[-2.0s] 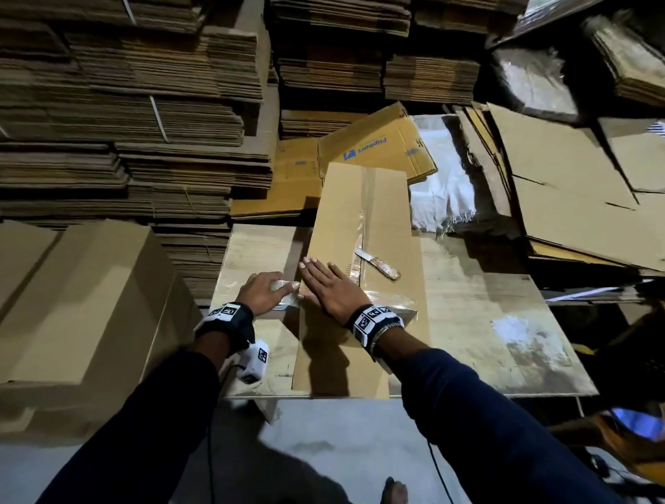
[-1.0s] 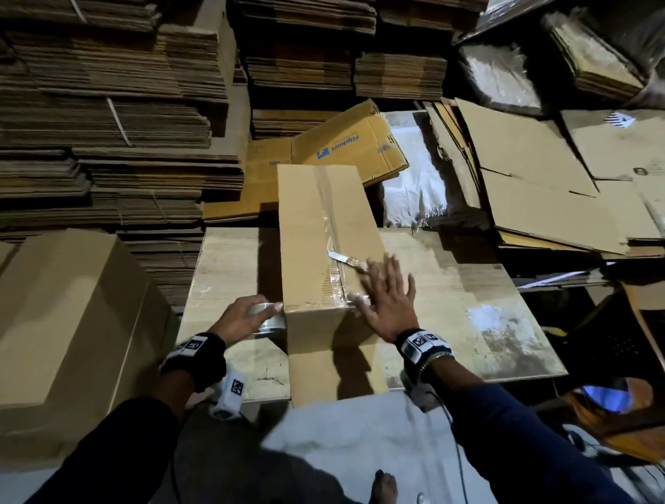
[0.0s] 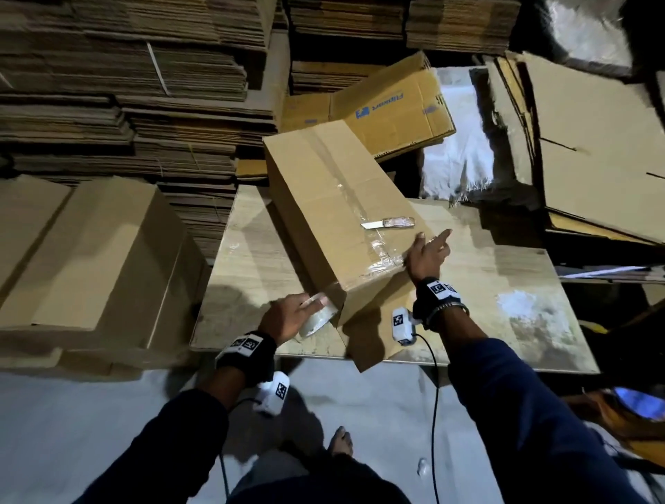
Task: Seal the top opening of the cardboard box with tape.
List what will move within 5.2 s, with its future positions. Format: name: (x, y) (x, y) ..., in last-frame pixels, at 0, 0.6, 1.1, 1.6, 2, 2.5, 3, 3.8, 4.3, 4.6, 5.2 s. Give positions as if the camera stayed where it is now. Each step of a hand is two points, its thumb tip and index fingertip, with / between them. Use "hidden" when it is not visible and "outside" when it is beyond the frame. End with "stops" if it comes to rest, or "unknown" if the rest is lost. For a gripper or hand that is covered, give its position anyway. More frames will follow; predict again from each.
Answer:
brown cardboard box: (343, 213) (330, 214) (330, 214) (330, 214) (330, 214) (330, 214) (330, 214) (343, 214) (345, 215) (349, 228) (356, 252)
clear tape roll: (316, 314) (298, 321) (296, 320) (300, 321) (303, 322) (286, 323) (284, 328) (296, 321) (311, 264) (325, 290) (319, 286)
small knife: (389, 223) (384, 227) (338, 294) (324, 306) (330, 313) (349, 277) (340, 279) (360, 294) (421, 219) (425, 243) (413, 219)
left hand: (326, 298)/(304, 318) (319, 300)/(319, 296) (321, 299)/(319, 301) (323, 299)/(322, 300) (322, 297)/(321, 298) (301, 296)/(300, 300) (297, 301)/(296, 306) (306, 292)/(307, 297) (328, 253)/(307, 245) (342, 283)/(319, 273) (346, 272)/(320, 262)
right hand: (423, 235)/(449, 232) (387, 236)/(396, 234) (344, 303)/(352, 297) (335, 313)/(337, 295) (352, 323)/(354, 317) (341, 278)/(362, 273) (334, 293)/(362, 270) (353, 303)/(361, 274) (424, 227)/(428, 218) (425, 250)/(426, 236) (414, 228)/(423, 225)

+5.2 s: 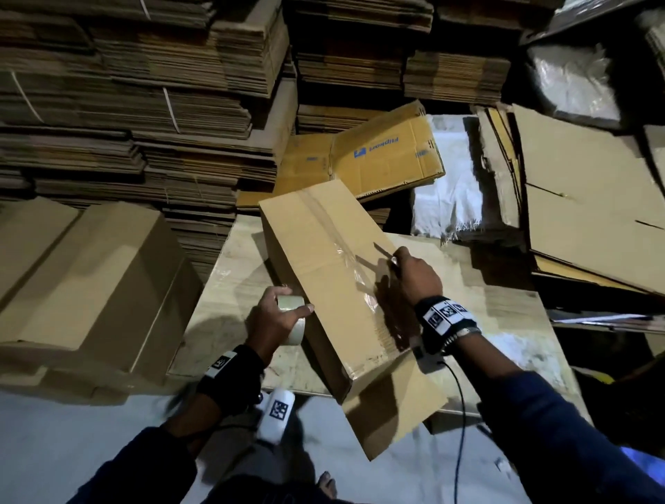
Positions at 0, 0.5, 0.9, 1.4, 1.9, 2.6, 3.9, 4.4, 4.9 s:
brown cardboard box: (335, 286) (329, 275) (310, 226) stops
clear tape roll: (290, 318) (281, 237) (271, 206) (272, 192) (223, 202) (244, 218) (247, 220) stops
small knife: (389, 257) (366, 240) (367, 241) (369, 244) (371, 246) (371, 246) (371, 246) hidden hidden
left hand: (315, 305)/(294, 295) (296, 224)/(296, 216) (284, 196)/(288, 189) (280, 173)/(283, 176) (244, 189)/(233, 192) (256, 203)/(250, 216) (255, 200)/(251, 217) (258, 205)/(251, 214) (257, 209)/(252, 215)
right hand: (390, 265)/(400, 262) (360, 247)/(369, 239) (280, 183)/(286, 186) (290, 180)/(295, 170) (342, 165)/(351, 157) (346, 182)/(348, 191) (312, 179)/(332, 176) (299, 185)/(312, 199) (252, 202)/(269, 208)

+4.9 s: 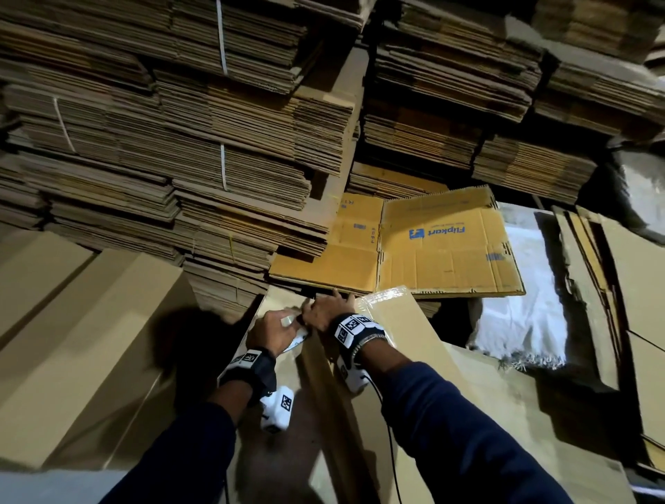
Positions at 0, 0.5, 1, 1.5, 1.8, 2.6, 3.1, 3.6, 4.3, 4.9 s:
clear tape roll: (291, 331) (292, 337) (283, 339) (273, 340) (260, 343) (260, 346) (262, 342) (262, 341) (249, 349) (254, 345)
small knife: hidden hidden (459, 398) (312, 313) (318, 308) (301, 324) (298, 325) (294, 322) (329, 288) (360, 299)
left hand: (306, 319)/(296, 317) (307, 324)/(300, 320) (296, 322)/(297, 318) (296, 326)/(298, 322) (286, 331)/(282, 324) (288, 327)/(284, 332) (292, 325)/(289, 330) (289, 325)/(293, 332) (283, 328)/(280, 331) (283, 323)/(284, 330)
right hand: (302, 309)/(318, 311) (408, 342)/(419, 337) (451, 400)/(462, 400) (303, 312)/(318, 296) (312, 312)/(322, 309) (310, 344)/(310, 322) (301, 338)/(302, 328) (296, 334)/(301, 327) (305, 296)/(337, 299) (318, 313)/(335, 296)

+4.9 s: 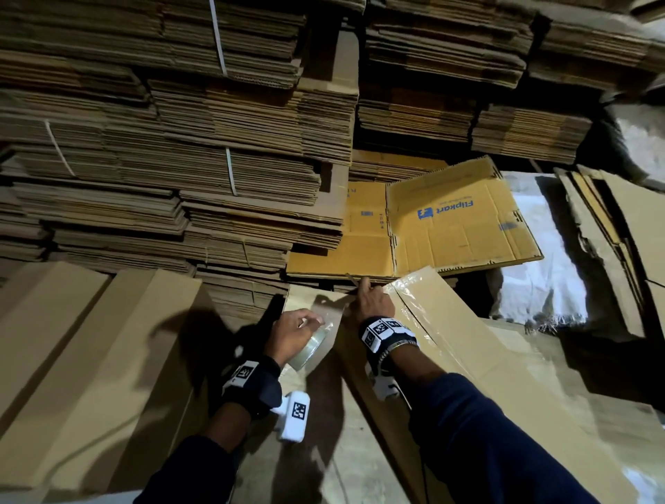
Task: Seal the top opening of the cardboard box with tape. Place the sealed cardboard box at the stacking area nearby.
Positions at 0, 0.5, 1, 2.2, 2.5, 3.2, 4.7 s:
brown cardboard box: (473, 400) (473, 400) (473, 400) (473, 400) (473, 400) (473, 400) (572, 398)
clear tape roll: (308, 345) (367, 298) (663, 391) outside outside outside outside
small knife: (410, 290) (450, 297) outside outside hidden hidden hidden
left hand: (324, 320)/(323, 326) (384, 291)/(367, 296) outside/(632, 382) outside outside outside/(640, 410) (615, 476)/(526, 412)
right hand: (352, 305)/(366, 286) (403, 296)/(409, 301) (604, 402)/(605, 405) outside outside (643, 417)/(633, 415) (659, 456)/outside

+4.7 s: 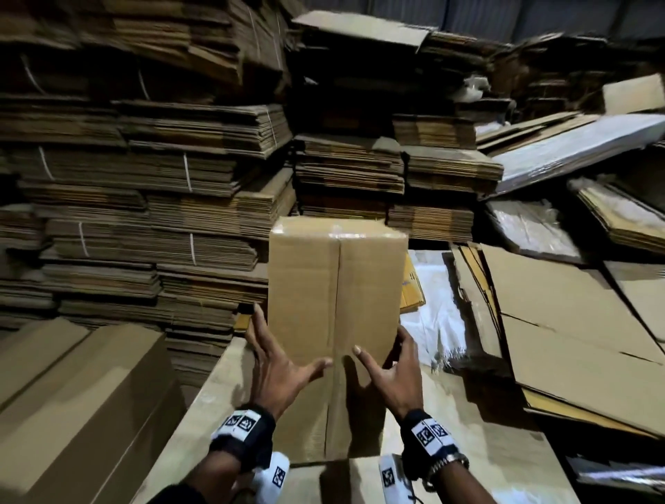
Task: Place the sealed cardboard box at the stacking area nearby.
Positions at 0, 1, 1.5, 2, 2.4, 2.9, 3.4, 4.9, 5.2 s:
brown cardboard box: (335, 338) (326, 361) (327, 358) (338, 359) (345, 407) (347, 404) (338, 402) (321, 379) (330, 377)
left hand: (333, 366)/(253, 306) (323, 316)/(267, 306) (317, 322)/(292, 310) (296, 433)/(272, 396) (270, 455)/(276, 427) (342, 447)/(358, 404) (277, 432)/(259, 424) (287, 333)/(281, 323) (285, 328)/(278, 317)
right hand: (356, 351)/(393, 324) (330, 304)/(392, 300) (352, 306)/(371, 314) (361, 435)/(393, 397) (382, 473)/(409, 485) (391, 427)/(395, 434) (390, 406)/(396, 405) (341, 264)/(352, 276) (352, 284)/(349, 287)

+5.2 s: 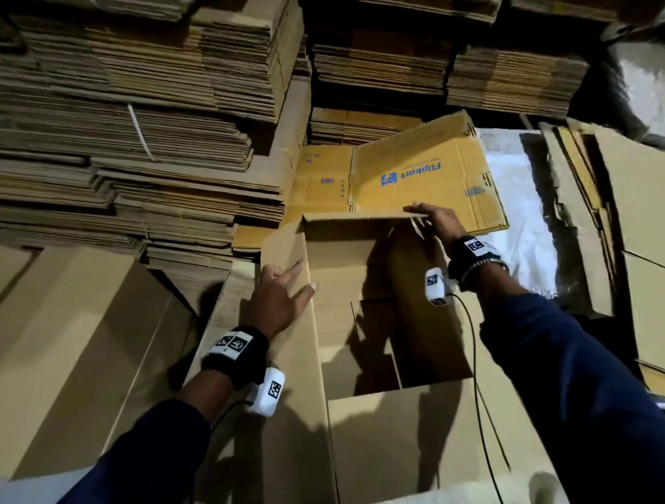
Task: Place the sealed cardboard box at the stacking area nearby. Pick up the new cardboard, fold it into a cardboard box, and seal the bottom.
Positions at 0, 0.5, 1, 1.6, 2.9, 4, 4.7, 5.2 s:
brown cardboard box: (379, 348) (374, 355) (433, 410) (440, 466) outside outside outside hidden
left hand: (313, 286)/(299, 262) (281, 312)/(250, 279) (423, 429)/(383, 367) (403, 459)/(308, 413) outside outside outside/(3, 319) (424, 434)/(426, 403)
right hand: (413, 207)/(406, 210) (405, 278)/(408, 257) (496, 381)/(509, 379) (511, 469)/(502, 433) outside outside (49, 343)/(100, 323) (461, 422)/(477, 418)

